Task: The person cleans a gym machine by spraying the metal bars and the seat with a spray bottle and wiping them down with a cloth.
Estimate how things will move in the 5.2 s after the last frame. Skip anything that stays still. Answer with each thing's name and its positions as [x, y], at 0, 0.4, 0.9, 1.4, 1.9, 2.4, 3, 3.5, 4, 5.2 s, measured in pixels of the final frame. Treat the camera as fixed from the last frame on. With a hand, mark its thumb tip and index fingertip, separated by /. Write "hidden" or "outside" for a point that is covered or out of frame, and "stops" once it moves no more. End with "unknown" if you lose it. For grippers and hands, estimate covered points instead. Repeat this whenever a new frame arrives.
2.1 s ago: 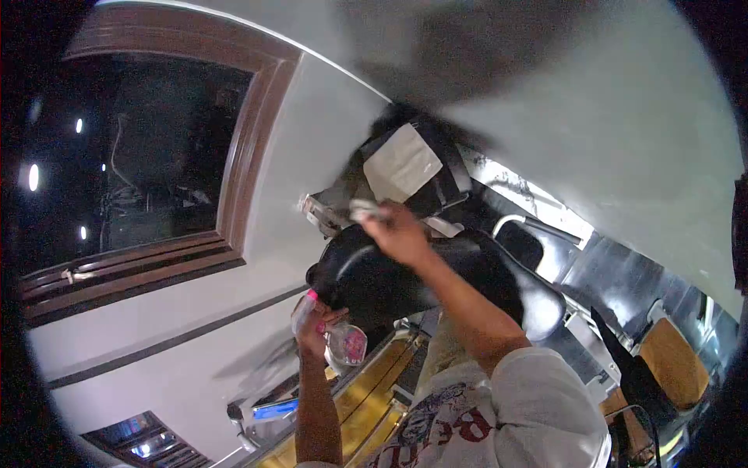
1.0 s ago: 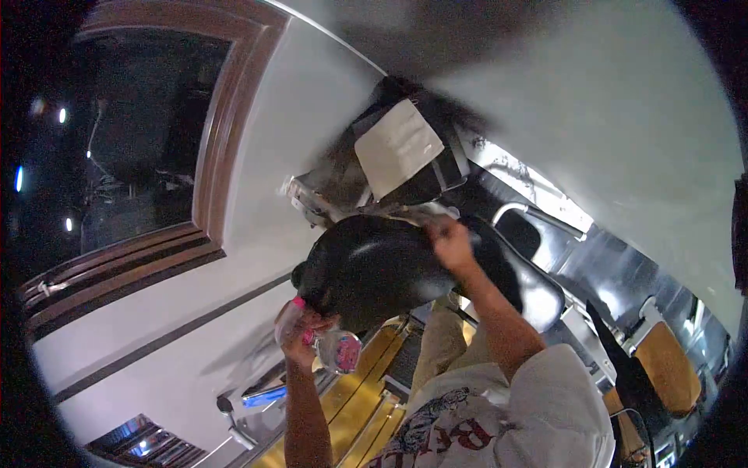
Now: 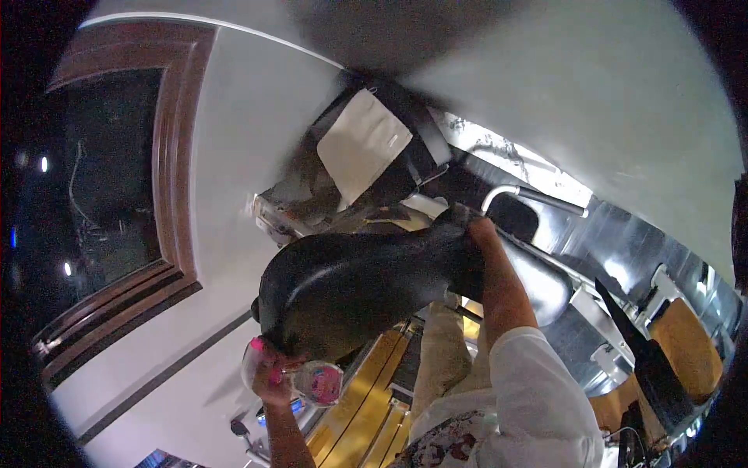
clear spray bottle with pink nozzle: [302, 378] [301, 379] [304, 383] [304, 388] [302, 386] [301, 386] [305, 395] [324, 452] outside [406, 420]
grey cleaning cloth: [463, 215] [485, 246] [469, 262] [346, 267] [469, 255] [272, 322] [529, 341] [487, 411] [475, 413] [340, 297]
left hand: [265, 365]/[265, 342] [257, 363]/[268, 343] [262, 360]/[267, 348] [264, 358]/[268, 350] [262, 357]/[270, 350] [264, 361]/[266, 341] [271, 373]/[277, 361] [308, 446]/[312, 439] [327, 465]/[326, 459] [403, 408]/[403, 406]
right hand: [464, 219]/[468, 222] [473, 254]/[467, 259] [468, 256]/[460, 261] [340, 303]/[347, 282] [455, 260]/[462, 250] [308, 345]/[294, 329] [532, 328]/[526, 327] [507, 414]/[498, 404] [480, 416]/[473, 401] [352, 339]/[341, 330]

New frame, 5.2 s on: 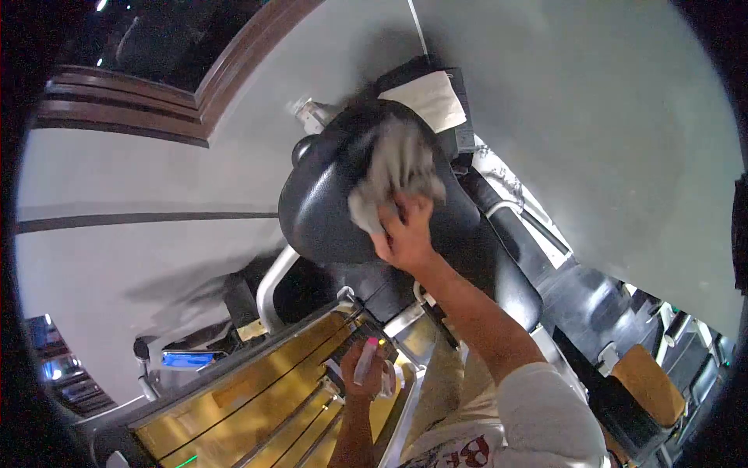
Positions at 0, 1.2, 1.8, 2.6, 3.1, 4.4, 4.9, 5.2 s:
clear spray bottle with pink nozzle: [376, 370] [387, 357] [394, 350] [350, 296] [360, 232] [358, 234] stops
grey cleaning cloth: [396, 173] [412, 86] [438, 131] [454, 172] [429, 137] [488, 211] [468, 201] [486, 206]
left hand: [378, 352]/[379, 350] [392, 345]/[391, 337] [400, 333]/[400, 330] [349, 288]/[342, 286] [344, 184]/[353, 193] [334, 179]/[344, 188] [329, 178]/[340, 187] [326, 177]/[339, 188]
right hand: [377, 230]/[379, 207] [379, 134]/[379, 108] [395, 165]/[408, 136] [427, 191]/[442, 177] [384, 170]/[409, 140] [477, 206]/[478, 202] [451, 209]/[458, 202] [471, 198]/[470, 196]

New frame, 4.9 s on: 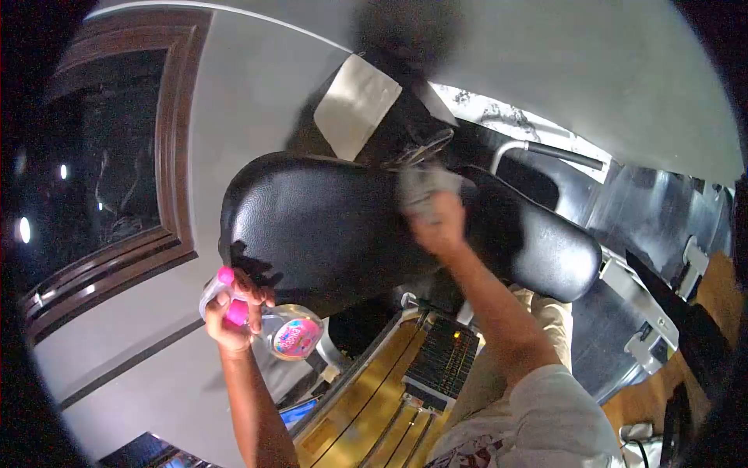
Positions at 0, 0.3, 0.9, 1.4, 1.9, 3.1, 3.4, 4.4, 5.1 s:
clear spray bottle with pink nozzle: [273, 324] [273, 325] [273, 324] [267, 327] [267, 326] [264, 332] [262, 337] [261, 376] [307, 398]
grey cleaning cloth: [428, 190] [454, 182] [487, 184] [305, 177] [404, 178] [405, 188] [476, 262] [383, 273] [264, 273]
left hand: [216, 295]/[237, 289] [215, 294]/[238, 290] [215, 295]/[236, 290] [213, 296]/[234, 292] [210, 296]/[231, 290] [209, 302]/[229, 294] [206, 303]/[227, 295] [246, 354]/[254, 354] [278, 386]/[290, 380]
right hand: [412, 210]/[416, 198] [429, 185]/[429, 182] [475, 183]/[475, 177] [314, 233]/[317, 209] [366, 202]/[378, 195] [396, 222]/[398, 209] [502, 239]/[483, 237] [375, 293]/[379, 256] [287, 291]/[266, 276]

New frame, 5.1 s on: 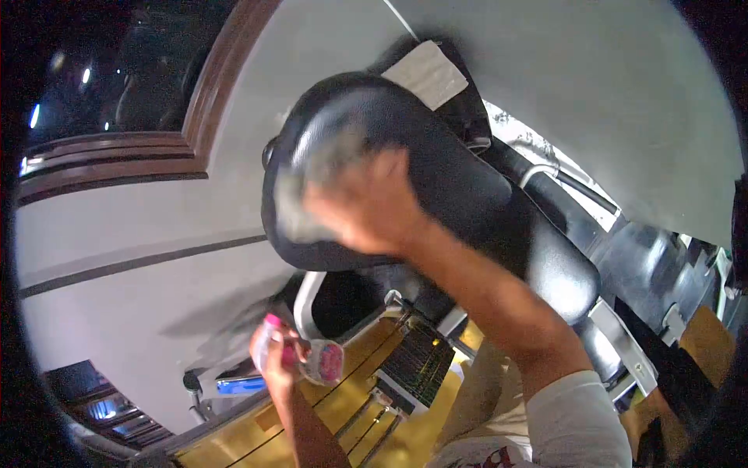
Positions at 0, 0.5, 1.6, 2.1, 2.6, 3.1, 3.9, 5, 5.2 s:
clear spray bottle with pink nozzle: [305, 356] [352, 379] [428, 364] [458, 365] [450, 375] [451, 374] [430, 387] [434, 375] [426, 370]
grey cleaning cloth: [320, 184] [310, 241] [457, 247] [395, 139] [279, 187] [432, 232] [463, 255] [309, 165] [468, 228]
left hand: [276, 332]/[288, 331] [324, 364]/[335, 362] [393, 343]/[409, 347] [426, 355]/[438, 347] [433, 363]/[442, 363] [457, 362]/[454, 362] [434, 378]/[429, 373] [435, 364]/[437, 367] [429, 360]/[428, 361]
right hand: [336, 214]/[324, 186] [338, 250]/[314, 236] [453, 271]/[441, 260] [396, 190]/[391, 159] [322, 208]/[300, 195] [446, 234]/[429, 217] [477, 259]/[470, 259] [351, 177]/[301, 182] [475, 234]/[458, 236]

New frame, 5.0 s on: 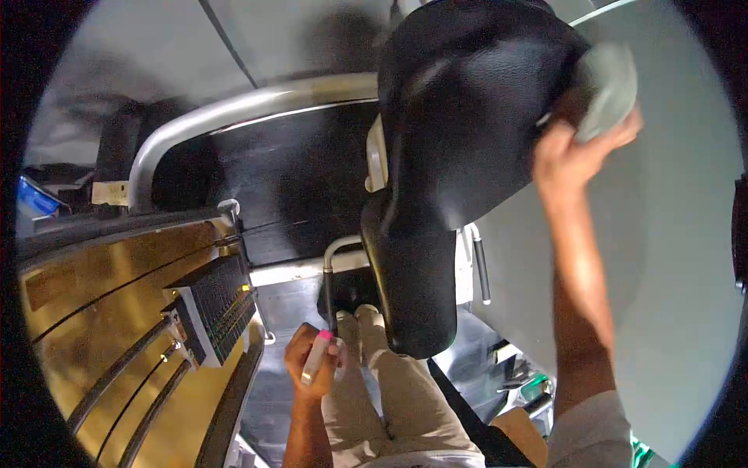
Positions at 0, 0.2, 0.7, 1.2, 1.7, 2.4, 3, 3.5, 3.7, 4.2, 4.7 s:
clear spray bottle with pink nozzle: [323, 357] [334, 352] [351, 357] [416, 317] [385, 328] [401, 346] [420, 364] [405, 365] [390, 361] [398, 368] [393, 361]
grey cleaning cloth: [603, 91] [439, 222] [455, 230] [556, 221] [467, 339] [424, 390] [484, 351] [457, 339] [435, 348] [446, 342] [461, 321]
left hand: [333, 344]/[330, 348] [347, 340]/[342, 340] [362, 349]/[360, 349] [433, 316]/[423, 310] [399, 329]/[393, 325] [410, 352]/[403, 344] [430, 369]/[424, 361] [414, 372]/[407, 364] [401, 367]/[391, 361] [410, 373]/[401, 369] [405, 366]/[395, 366]
right hand: [559, 116]/[591, 83] [438, 231]/[427, 220] [477, 207]/[463, 198] [574, 219]/[562, 207] [482, 331]/[476, 328] [431, 384]/[432, 382] [476, 356]/[484, 351] [448, 341]/[464, 337] [426, 360]/[437, 348] [425, 351]/[435, 337] [449, 336]/[454, 324]

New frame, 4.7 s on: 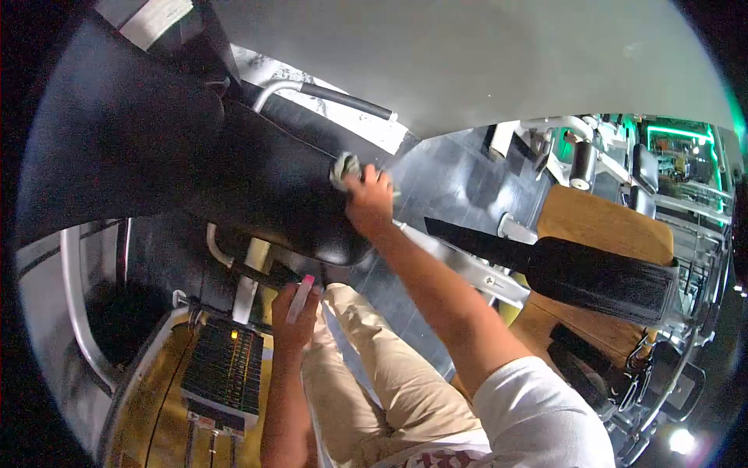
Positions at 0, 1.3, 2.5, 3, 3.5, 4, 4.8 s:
clear spray bottle with pink nozzle: [299, 298] [273, 314] [275, 318] [232, 334] [212, 322] [250, 316] [264, 327]
grey cleaning cloth: [349, 173] [332, 265] [376, 171] [308, 234] [286, 228] [331, 240] [338, 214]
left hand: [317, 291]/[312, 299] [285, 299]/[285, 300] [289, 308]/[278, 316] [244, 322]/[238, 324] [222, 312]/[219, 317] [267, 309]/[257, 311] [280, 320]/[273, 322]
right hand: [355, 201]/[347, 183] [347, 280]/[334, 275] [380, 186]/[383, 171] [326, 245]/[320, 237] [300, 250]/[284, 241] [344, 265]/[325, 256] [346, 242]/[336, 224]

